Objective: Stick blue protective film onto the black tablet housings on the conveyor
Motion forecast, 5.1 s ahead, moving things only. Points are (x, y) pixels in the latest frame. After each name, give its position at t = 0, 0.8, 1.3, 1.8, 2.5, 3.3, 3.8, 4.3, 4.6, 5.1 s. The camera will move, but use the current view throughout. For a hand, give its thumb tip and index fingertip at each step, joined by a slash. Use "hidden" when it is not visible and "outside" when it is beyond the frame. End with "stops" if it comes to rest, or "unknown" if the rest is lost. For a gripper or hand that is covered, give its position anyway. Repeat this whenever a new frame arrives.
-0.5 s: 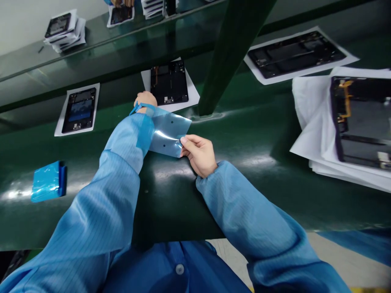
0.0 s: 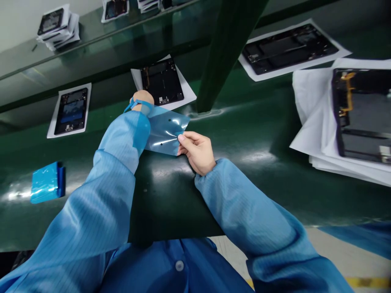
black tablet housing on white sheet: (162, 81) (114, 159) (129, 179) (130, 171) (136, 167) (138, 168) (139, 169) (142, 168) (143, 168) (145, 171)
blue protective film: (166, 132) (165, 137) (144, 171) (151, 170) (153, 170) (153, 170) (151, 171) (151, 171) (151, 171) (144, 172)
left hand: (154, 97)/(148, 95) (98, 165)/(99, 167) (123, 200)/(125, 194) (122, 189)/(126, 191) (125, 188)/(128, 192) (124, 189)/(126, 190) (124, 189)/(126, 190) (123, 189)/(126, 190) (123, 188)/(126, 190) (132, 185)/(138, 179)
right hand: (178, 136)/(178, 137) (175, 145)/(180, 147) (150, 169)/(158, 167) (158, 170)/(160, 168) stops

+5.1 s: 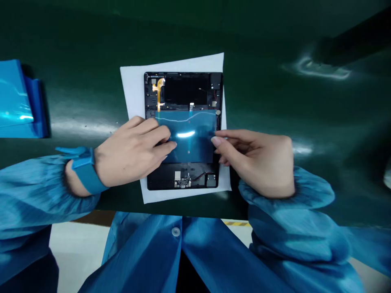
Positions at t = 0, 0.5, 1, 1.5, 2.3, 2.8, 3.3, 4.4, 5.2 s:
black tablet housing on white sheet: (183, 130) (183, 130) (183, 130) (183, 130) (183, 130) (183, 130) (176, 139) (156, 105) hidden
blue protective film: (186, 137) (200, 140) (177, 143) (169, 140) (171, 149) (178, 151) (211, 190) hidden hidden
left hand: (166, 153)/(170, 145) (180, 140)/(206, 140) (151, 167)/(157, 107) (151, 170)/(158, 107) unknown
right hand: (212, 141)/(213, 135) (228, 122)/(227, 124) (171, 166)/(167, 149) (156, 182)/(158, 142) (178, 172)/(178, 140) (198, 179)/(197, 150) (216, 128)/(210, 113) (201, 158)/(197, 146) outside/(198, 9)

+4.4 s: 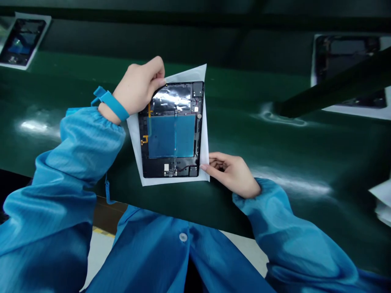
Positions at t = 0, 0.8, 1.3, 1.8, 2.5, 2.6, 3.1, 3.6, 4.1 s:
black tablet housing on white sheet: (173, 130) (182, 39) (147, 59) stops
blue protective film: (172, 136) (180, 34) (146, 60) stops
black tablet housing on white sheet: (348, 69) (348, 69) (348, 69) (314, 52) (206, 111) (200, 125) (180, 146) stops
blue protective film: hidden hidden hidden hidden hidden hidden (86, 122) (81, 119) (154, 164)
left hand: (163, 80)/(161, 84) (145, 101)/(141, 91) (159, 121)/(161, 116) (161, 123)/(163, 118) (194, 110)/(187, 121) (191, 129)/(182, 135) (108, 125)/(98, 126) (91, 121)/(86, 125) (157, 183)/(153, 183)
right hand: (200, 166)/(199, 160) (200, 72)/(201, 80) (231, 103)/(229, 99) (258, 84)/(269, 79) (183, 133)/(184, 134) (174, 153)/(177, 151) (228, 138)/(225, 136) (220, 141)/(216, 139) (153, 188)/(153, 173)

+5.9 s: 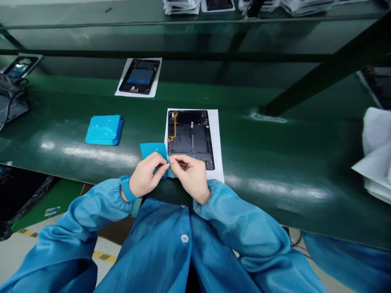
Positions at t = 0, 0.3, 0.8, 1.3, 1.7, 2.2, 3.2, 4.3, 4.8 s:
blue protective film: (154, 155) (156, 154) (105, 109) (126, 131) (168, 158) (182, 162) (200, 144) stops
pale blue film backing: hidden hidden (137, 210) (110, 210) hidden hidden hidden hidden hidden
left hand: (168, 165)/(165, 169) (166, 165)/(165, 169) (99, 115)/(96, 121) (117, 138)/(114, 144) (172, 174)/(171, 177) (168, 156)/(170, 155) (173, 172)/(172, 168) stops
right hand: (170, 160)/(168, 160) (172, 160)/(169, 160) (148, 200)/(146, 205) (124, 225)/(105, 226) (173, 168)/(168, 163) (197, 162)/(188, 155) (211, 144)/(215, 146) stops

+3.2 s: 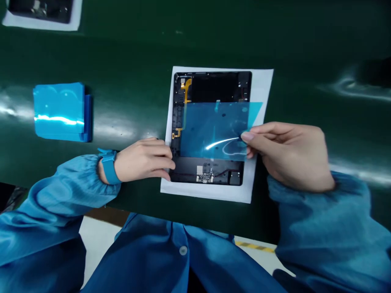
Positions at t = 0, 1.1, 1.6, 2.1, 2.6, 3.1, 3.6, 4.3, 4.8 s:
blue protective film: (218, 130) (220, 132) (219, 133) (215, 133) (214, 132) (211, 129) (213, 123) (202, 119) (201, 123)
left hand: (174, 180)/(173, 170) (176, 176)/(173, 166) (175, 176)/(172, 166) (175, 176)/(172, 167) (175, 176)/(173, 166) (185, 137)/(192, 131) (199, 132)/(227, 125) (176, 148)/(173, 91) (173, 149)/(174, 88)
right hand: (239, 134)/(243, 135) (239, 136)/(243, 135) (238, 136)/(243, 135) (236, 137)/(240, 135) (236, 138)/(240, 133) (249, 121)/(249, 128) (253, 110)/(246, 122) (179, 148)/(180, 121) (250, 117)/(221, 108)

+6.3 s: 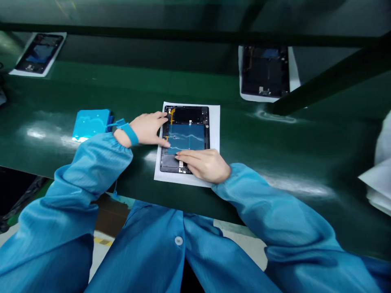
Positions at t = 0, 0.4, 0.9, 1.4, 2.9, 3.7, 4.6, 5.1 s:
black tablet housing on white sheet: (185, 139) (186, 142) (186, 140) (159, 98) (164, 35) stops
blue protective film: (186, 139) (188, 140) (186, 138) (155, 90) (162, 36) stops
black tablet housing on white sheet: (265, 72) (265, 72) (265, 72) (265, 72) (218, 67) (202, 143) (199, 142) (199, 142)
blue protective film: hidden hidden hidden hidden (93, 121) (84, 106) (161, 149) (127, 120)
pale blue film backing: hidden hidden hidden hidden hidden hidden (170, 155) (104, 199)
left hand: (170, 141)/(170, 117) (181, 106)/(179, 104) (177, 103)/(176, 106) (143, 55)/(144, 57) (106, 129)/(97, 132) (86, 120)/(84, 122) (158, 154)/(156, 154) unknown
right hand: (188, 160)/(177, 158) (208, 153)/(205, 145) (200, 134)/(208, 118) (186, 120)/(186, 122) (234, 69)/(238, 72) (215, 154)/(219, 149) (173, 157)/(176, 149) (119, 212)/(116, 207)

